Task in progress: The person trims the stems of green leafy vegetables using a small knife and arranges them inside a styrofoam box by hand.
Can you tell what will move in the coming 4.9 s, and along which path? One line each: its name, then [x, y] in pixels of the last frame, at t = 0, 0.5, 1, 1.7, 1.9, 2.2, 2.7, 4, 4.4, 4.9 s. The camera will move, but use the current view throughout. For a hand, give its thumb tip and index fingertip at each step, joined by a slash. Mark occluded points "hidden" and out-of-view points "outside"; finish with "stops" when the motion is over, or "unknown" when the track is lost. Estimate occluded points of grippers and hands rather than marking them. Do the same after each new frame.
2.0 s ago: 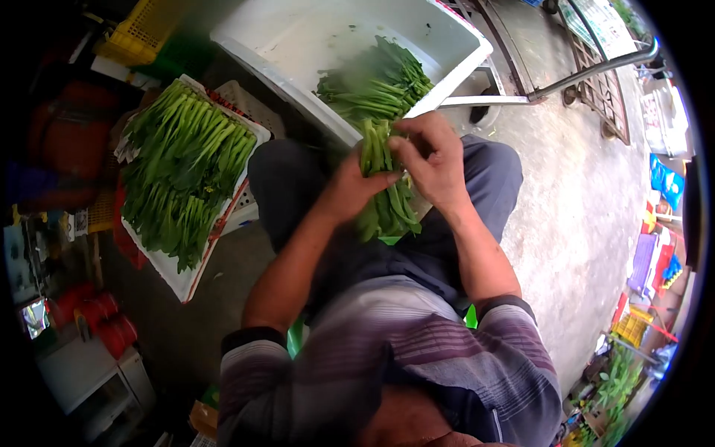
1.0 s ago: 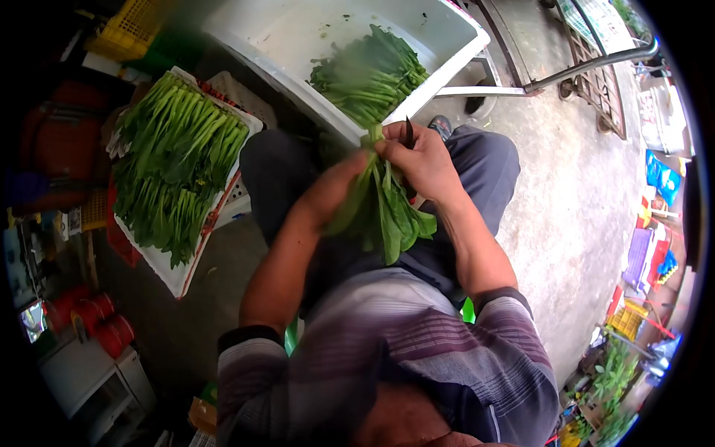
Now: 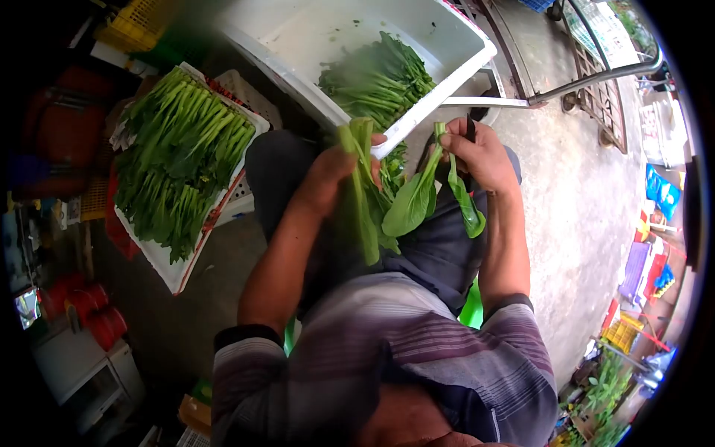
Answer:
bunch of leafy greens: [364, 188] [385, 184] [368, 187] [373, 182] [377, 187] [374, 189] [374, 189] [378, 184] [375, 186] [382, 189]
red and black utility knife: [470, 136] [449, 156] [429, 175] hidden hidden hidden hidden [437, 185] [424, 224] [428, 176]
left hand: [351, 158]/[377, 140] [393, 175]/[392, 144] [388, 172]/[380, 141] [400, 170]/[378, 138] [399, 179]/[387, 146] [396, 181]/[390, 151] [389, 196]/[391, 163] [386, 189]/[387, 165] [386, 189]/[382, 166] [388, 197]/[391, 171]
right hand: [442, 137]/[443, 142] [400, 156]/[408, 159] [401, 164]/[411, 176] [394, 155]/[402, 152] [396, 155]/[401, 158] [399, 159]/[405, 167] [405, 180]/[416, 187] [414, 167]/[412, 172] [432, 198]/[411, 213] [422, 182]/[420, 163]

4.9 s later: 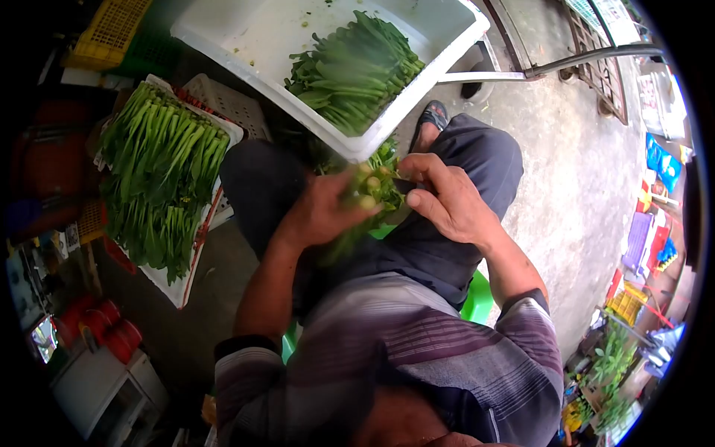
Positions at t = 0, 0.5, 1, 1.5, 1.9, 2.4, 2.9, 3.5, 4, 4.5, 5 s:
bunch of leafy greens: [366, 201] [368, 209] [366, 214] [358, 209] [360, 212] [359, 213] [356, 214] [361, 211] stops
red and black utility knife: [416, 187] [405, 197] [398, 200] [413, 207] [409, 214] [408, 212] [408, 212] [409, 212] [423, 200] [408, 208] [408, 210]
left hand: [373, 210]/[374, 180] [381, 226]/[382, 195] [375, 232]/[381, 203] [368, 227]/[374, 196] [365, 235]/[371, 193] [363, 237]/[367, 193] [360, 235]/[364, 198] [378, 227]/[376, 198] [380, 224]/[380, 197] [380, 221]/[375, 195] [374, 219]/[376, 201]
right hand: [409, 197]/[406, 171] [400, 209]/[395, 179] [402, 210]/[385, 185] [415, 209]/[401, 183] [399, 225]/[395, 191] [400, 225]/[390, 194] [401, 212]/[384, 199] [390, 222]/[385, 190] [403, 204]/[402, 189] [407, 214]/[405, 184] [401, 222]/[402, 194]

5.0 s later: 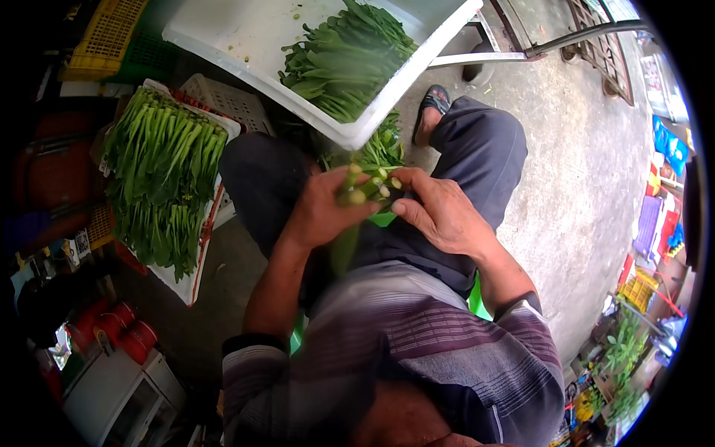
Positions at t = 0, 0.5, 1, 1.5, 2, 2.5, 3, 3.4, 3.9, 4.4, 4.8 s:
bunch of leafy greens: [362, 196] [358, 199] [359, 199] [362, 229] [361, 237] [359, 239] [362, 239] [359, 221] [369, 205] stops
red and black utility knife: [403, 194] [400, 197] [413, 177] [394, 205] [391, 210] [387, 213] [385, 209] [427, 191] [399, 207] [396, 204] [395, 200]
left hand: [371, 205]/[372, 187] [370, 210]/[371, 190] [372, 215]/[370, 191] [367, 255]/[379, 226] [358, 271]/[387, 237] [354, 274]/[391, 236] [357, 270]/[388, 240] [379, 230]/[386, 209] [370, 199]/[367, 179] [371, 201]/[360, 174] [370, 200]/[359, 175]
right hand: [397, 207]/[397, 178] [401, 207]/[390, 182] [414, 185]/[403, 156] [391, 221]/[372, 186] [390, 228]/[366, 194] [388, 230]/[363, 206] [387, 215]/[365, 195] [426, 204]/[412, 164] [394, 220]/[394, 185] [389, 214]/[390, 185] [390, 212]/[389, 185]

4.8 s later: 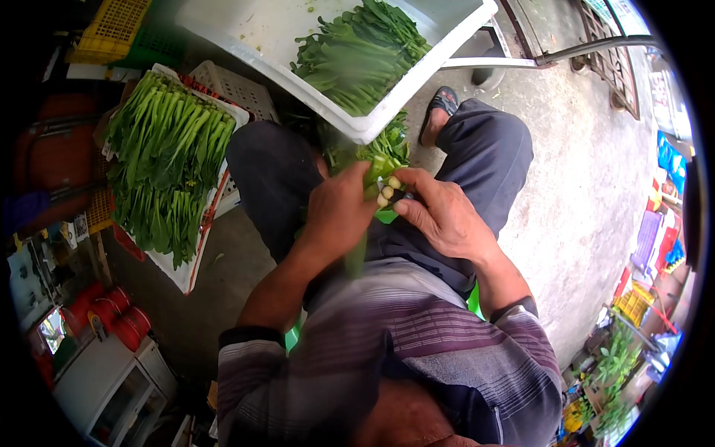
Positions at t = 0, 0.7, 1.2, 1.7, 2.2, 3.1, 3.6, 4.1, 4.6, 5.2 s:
bunch of leafy greens: [375, 197] [375, 195] [364, 192] [146, 241] [119, 200] hidden hidden hidden hidden hidden
red and black utility knife: [404, 196] [403, 193] [417, 177] [425, 198] [400, 194] [409, 205] [424, 197] [428, 181] stops
left hand: [378, 194]/[368, 169] [371, 191]/[363, 163] [382, 191]/[373, 170] [138, 226]/[135, 215] [114, 186]/[106, 180] [141, 193]/[120, 175] [140, 103]/[135, 82] [371, 48]/[373, 42] [386, 27]/[395, 28] outside
right hand: [399, 207]/[399, 180] [409, 206]/[401, 180] [420, 186]/[412, 162] [416, 156]/[410, 134] [384, 150]/[384, 139] [400, 150]/[395, 149] [419, 156]/[422, 162] [419, 153]/[412, 158] stops

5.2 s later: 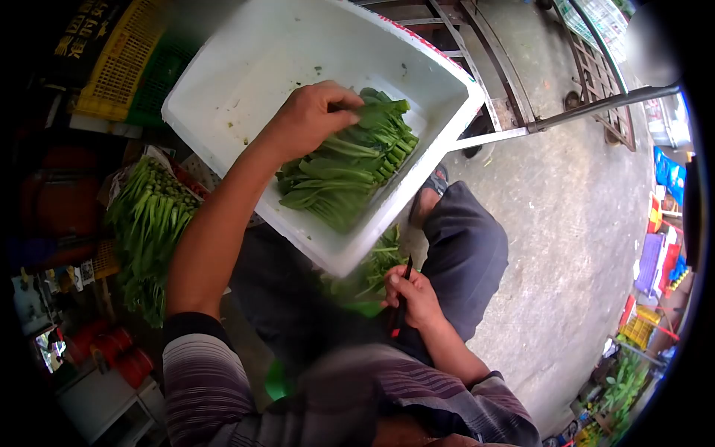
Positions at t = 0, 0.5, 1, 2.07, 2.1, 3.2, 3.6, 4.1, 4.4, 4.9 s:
red and black utility knife: [402, 299] [477, 291] [487, 285] [481, 299] [480, 300] [480, 298] [481, 302] [469, 303] [454, 295] [395, 295]
bunch of leafy greens: hidden hidden hidden hidden hidden [338, 180] [340, 162] [304, 189] [330, 271] [338, 302]
loose green leaf stalk: hidden hidden hidden [402, 239] [396, 259] hidden hidden hidden hidden hidden
left hand: [353, 121]/[356, 111] [364, 211]/[366, 178] [401, 135]/[410, 132] [415, 145]/[430, 139] [418, 169]/[431, 155] [331, 183]/[338, 163] [322, 160]/[325, 138] [311, 194]/[312, 143] [336, 265]/[343, 220] [335, 287]/[339, 259]
right hand: [392, 277]/[387, 278] [512, 263]/[492, 248] [515, 278]/[489, 263] [513, 281]/[488, 264] [513, 281]/[488, 264] [513, 282]/[489, 263] [514, 283]/[488, 264] [496, 282]/[472, 262] [441, 280]/[435, 264] [373, 297]/[372, 291]

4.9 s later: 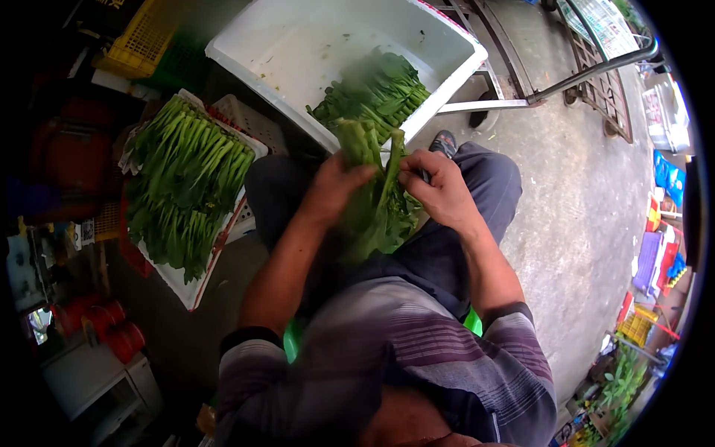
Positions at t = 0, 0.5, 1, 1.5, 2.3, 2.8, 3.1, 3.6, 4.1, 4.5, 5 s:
red and black utility knife: [425, 177] [443, 187] [419, 197] [434, 214] [432, 223] [428, 226] [422, 226] [439, 217] [434, 203] [423, 190] [420, 186]
bunch of leafy greens: [371, 188] [350, 189] [367, 210] [349, 213] [380, 222] [384, 228] [387, 230] [379, 227] [352, 224] [345, 224] [353, 223]
left hand: [370, 169]/[373, 151] [344, 172]/[360, 158] [360, 192]/[373, 183] [339, 198]/[355, 186] [385, 226]/[394, 212] [395, 230]/[399, 214] [397, 236]/[402, 217] [381, 228]/[394, 215] [344, 206]/[370, 207] [335, 201]/[362, 201] [351, 211]/[370, 204]
right hand: [405, 178]/[403, 174] [422, 180]/[421, 173] [391, 188]/[387, 179] [408, 186]/[414, 189] [413, 188]/[414, 186] [426, 185]/[416, 186] [429, 180]/[418, 187] [432, 175]/[423, 179] [423, 157]/[418, 159] [395, 129]/[408, 145] [398, 179]/[398, 174]

